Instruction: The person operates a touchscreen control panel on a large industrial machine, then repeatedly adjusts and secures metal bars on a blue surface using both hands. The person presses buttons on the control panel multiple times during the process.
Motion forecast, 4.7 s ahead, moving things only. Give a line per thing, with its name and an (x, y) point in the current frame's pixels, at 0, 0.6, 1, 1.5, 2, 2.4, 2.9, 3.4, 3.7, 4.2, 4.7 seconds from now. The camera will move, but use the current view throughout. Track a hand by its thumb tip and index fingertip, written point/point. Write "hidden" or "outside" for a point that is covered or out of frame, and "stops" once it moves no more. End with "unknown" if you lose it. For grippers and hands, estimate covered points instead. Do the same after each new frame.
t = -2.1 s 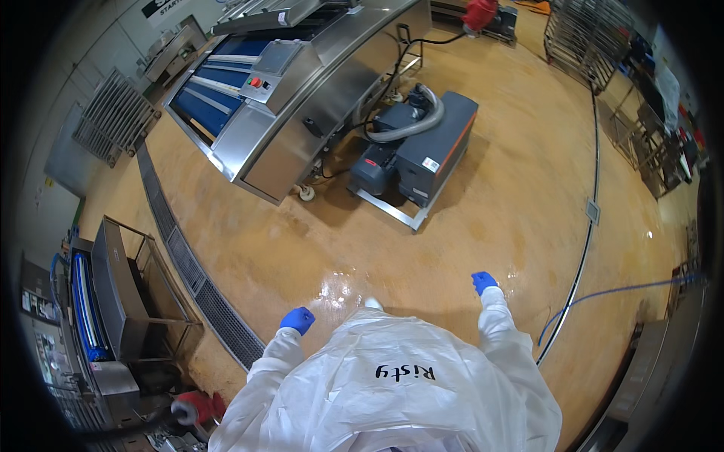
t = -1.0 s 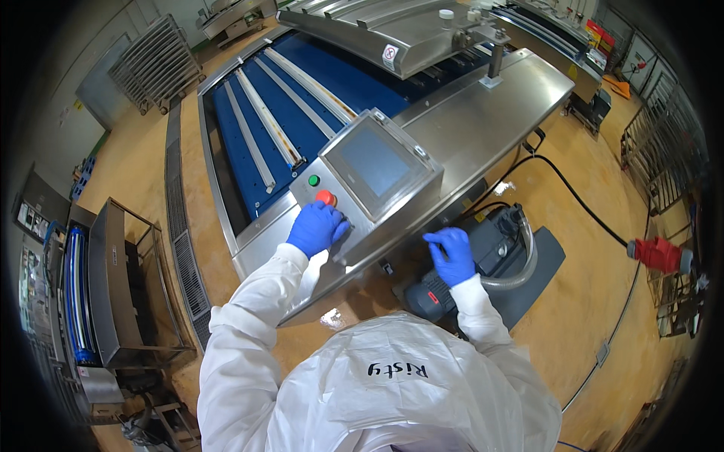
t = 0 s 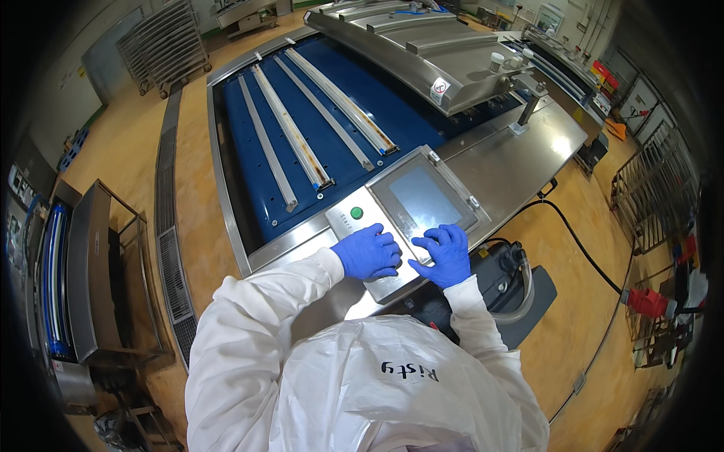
clear hinged touchscreen cover: (423, 200) (477, 143) (479, 167) stops
left hand: (396, 273)/(392, 261) (348, 286)/(347, 271) (338, 283)/(338, 268) (430, 232)/(421, 210) (383, 239)/(374, 220) (329, 262)/(322, 250) (334, 283)/(330, 274) (338, 293)/(337, 287) (335, 293)/(334, 287) stops
right hand: (413, 261)/(417, 241) (550, 151)/(531, 142) (526, 201)/(515, 192) (523, 278)/(518, 270) (511, 281)/(508, 274) (456, 236)/(454, 226) (452, 222)/(445, 207) (470, 217)/(460, 201) (458, 226)/(448, 206) (453, 219)/(440, 198) (452, 211)/(439, 188)

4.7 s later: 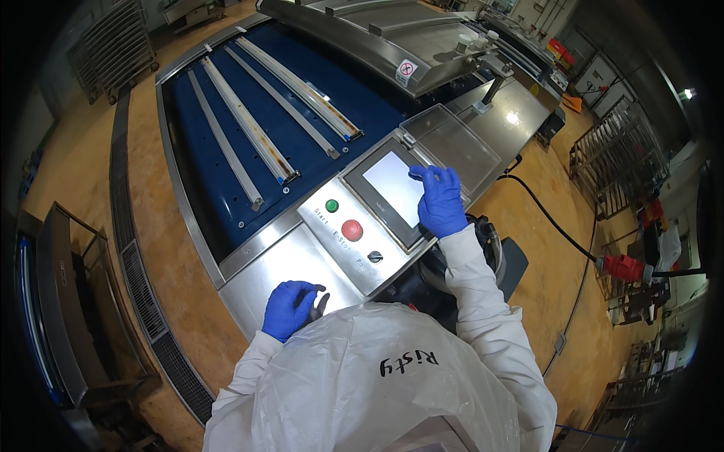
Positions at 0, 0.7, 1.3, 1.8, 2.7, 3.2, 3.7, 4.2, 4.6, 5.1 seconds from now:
clear hinged touchscreen cover: (451, 148) (451, 148) (451, 148) (451, 148) (451, 148) (451, 148) (451, 148) (451, 148) (454, 129) (405, 187)
left hand: (314, 295)/(312, 289) (316, 296)/(314, 290) (315, 296)/(313, 291) (310, 297)/(308, 291) (369, 184)/(365, 183) (364, 195)/(367, 188) (360, 200)/(364, 192) (325, 232)/(324, 230) (288, 270)/(290, 264) (284, 294)/(283, 280)
right hand: (429, 194)/(413, 172) (422, 193)/(409, 175) (417, 198)/(403, 176) (386, 192)/(370, 164) (485, 262)/(488, 244) (486, 273)/(489, 257) (481, 273)/(484, 255) (500, 200)/(484, 195) (498, 144)/(493, 143) (466, 237)/(481, 198)

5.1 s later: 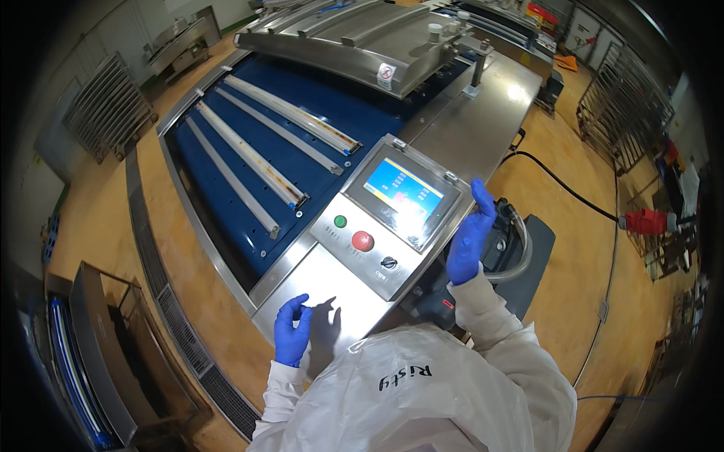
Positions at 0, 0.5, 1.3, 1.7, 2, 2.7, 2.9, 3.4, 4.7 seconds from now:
long flat metal strip: (226, 174) (226, 174) (226, 174) (226, 174) (226, 167) (226, 165) (226, 169) (240, 179) (237, 179)
left hand: (310, 312)/(307, 299) (323, 374)/(303, 355) (224, 417)/(212, 403) (203, 375)/(199, 359) (170, 346)/(169, 335) (161, 227)/(166, 223) (184, 188)/(189, 183) (231, 178)/(233, 176) (230, 178)/(232, 176)
right hand: (465, 230)/(476, 187) (402, 259)/(398, 251) (227, 329)/(220, 319) (274, 232)/(283, 230) (296, 227)/(308, 233) (302, 244)/(314, 239) (294, 246)/(306, 240) (294, 247)/(303, 236) (294, 249)/(299, 253)

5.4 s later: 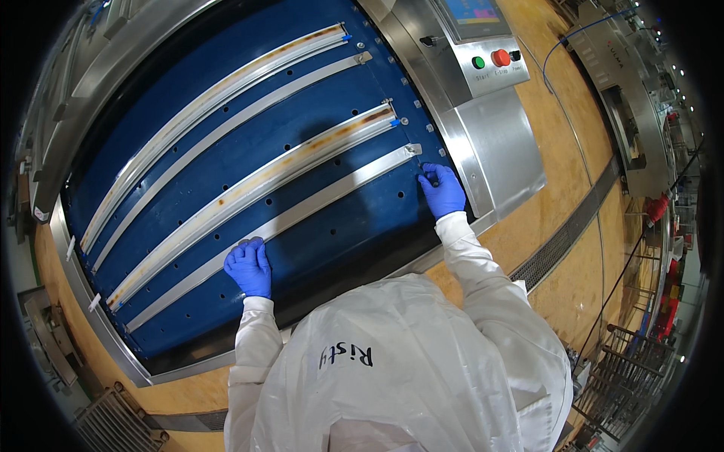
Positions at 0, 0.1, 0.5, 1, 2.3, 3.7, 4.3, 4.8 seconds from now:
long flat metal strip: (269, 231) (270, 230) (269, 230) (271, 229) (219, 259) (159, 295) (158, 294) (171, 285)
left hand: (263, 246)/(260, 241) (263, 246)/(260, 241) (263, 246)/(260, 241) (262, 246)/(259, 240) (133, 328)/(127, 328) (125, 318)/(135, 322) (127, 316)/(134, 319) (130, 324)/(130, 318)
right hand: (420, 177)/(425, 164) (417, 178)/(421, 165) (414, 177)/(420, 168) (411, 190)/(420, 185) (434, 200)/(444, 195) (219, 276)/(210, 266) (217, 276)/(208, 266) (213, 279)/(211, 267)

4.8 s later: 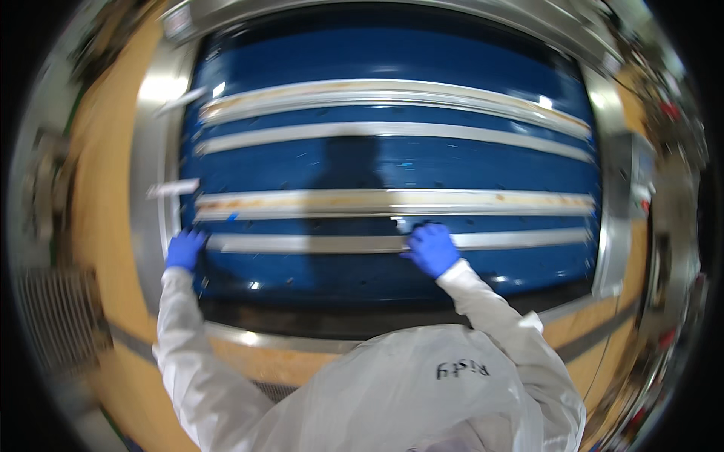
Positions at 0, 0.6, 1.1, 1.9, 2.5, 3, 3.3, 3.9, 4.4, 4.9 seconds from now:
long flat metal strip: (396, 243) (545, 253) (586, 238) (586, 238) (586, 238) hidden hidden hidden hidden hidden
long flat metal strip: hidden hidden hidden hidden hidden (509, 243) (509, 243) (509, 243) (504, 246) (475, 236)
left hand: (203, 239)/(205, 233) (277, 226)/(266, 215) (407, 253)/(405, 235) (447, 257)/(446, 245) (463, 253)/(468, 239) (502, 286)/(508, 273) (516, 300)/(521, 288) (519, 300)/(524, 291) (525, 298)/(528, 289) (515, 231)/(509, 244)
right hand: (405, 257)/(412, 244) (598, 226)/(606, 225) (630, 202)/(637, 206) (633, 204)/(635, 206) (630, 229)/(629, 227) (637, 207)/(637, 204) (630, 199)/(626, 200) (653, 182)/(646, 190) (579, 239)/(580, 238) (575, 228)/(573, 231)

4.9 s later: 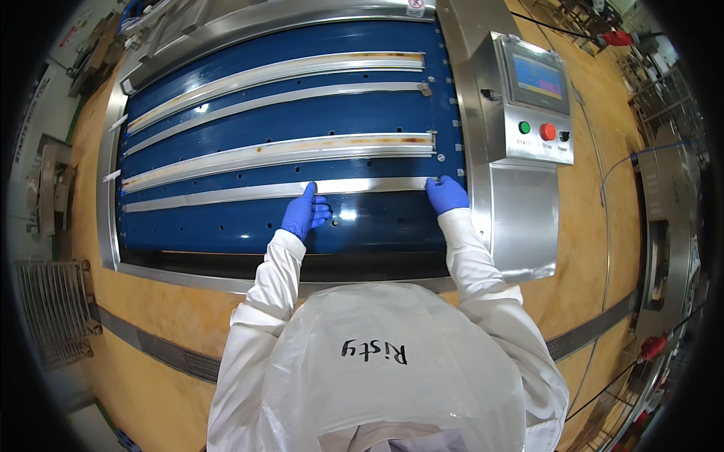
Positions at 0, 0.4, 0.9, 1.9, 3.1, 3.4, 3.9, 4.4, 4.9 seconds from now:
long flat metal strip: (266, 101) (266, 101) (266, 101) (266, 101) (278, 106) (283, 111) (290, 120) (282, 124) (283, 126)
left hand: (313, 183)/(324, 200) (313, 190)/(323, 200) (313, 190)/(321, 199) (316, 192)/(324, 201) (389, 99)/(387, 86) (398, 98)/(397, 94) (404, 97)/(401, 96) (427, 90)/(425, 90) (424, 93)/(418, 100)
right hand: (430, 178)/(438, 186) (434, 192)/(437, 180) (435, 187)/(433, 178) (438, 189)/(431, 183) (421, 98)/(430, 86) (422, 100)/(424, 89) (427, 98)/(423, 91) (432, 105)/(435, 97) (431, 99)/(428, 90)

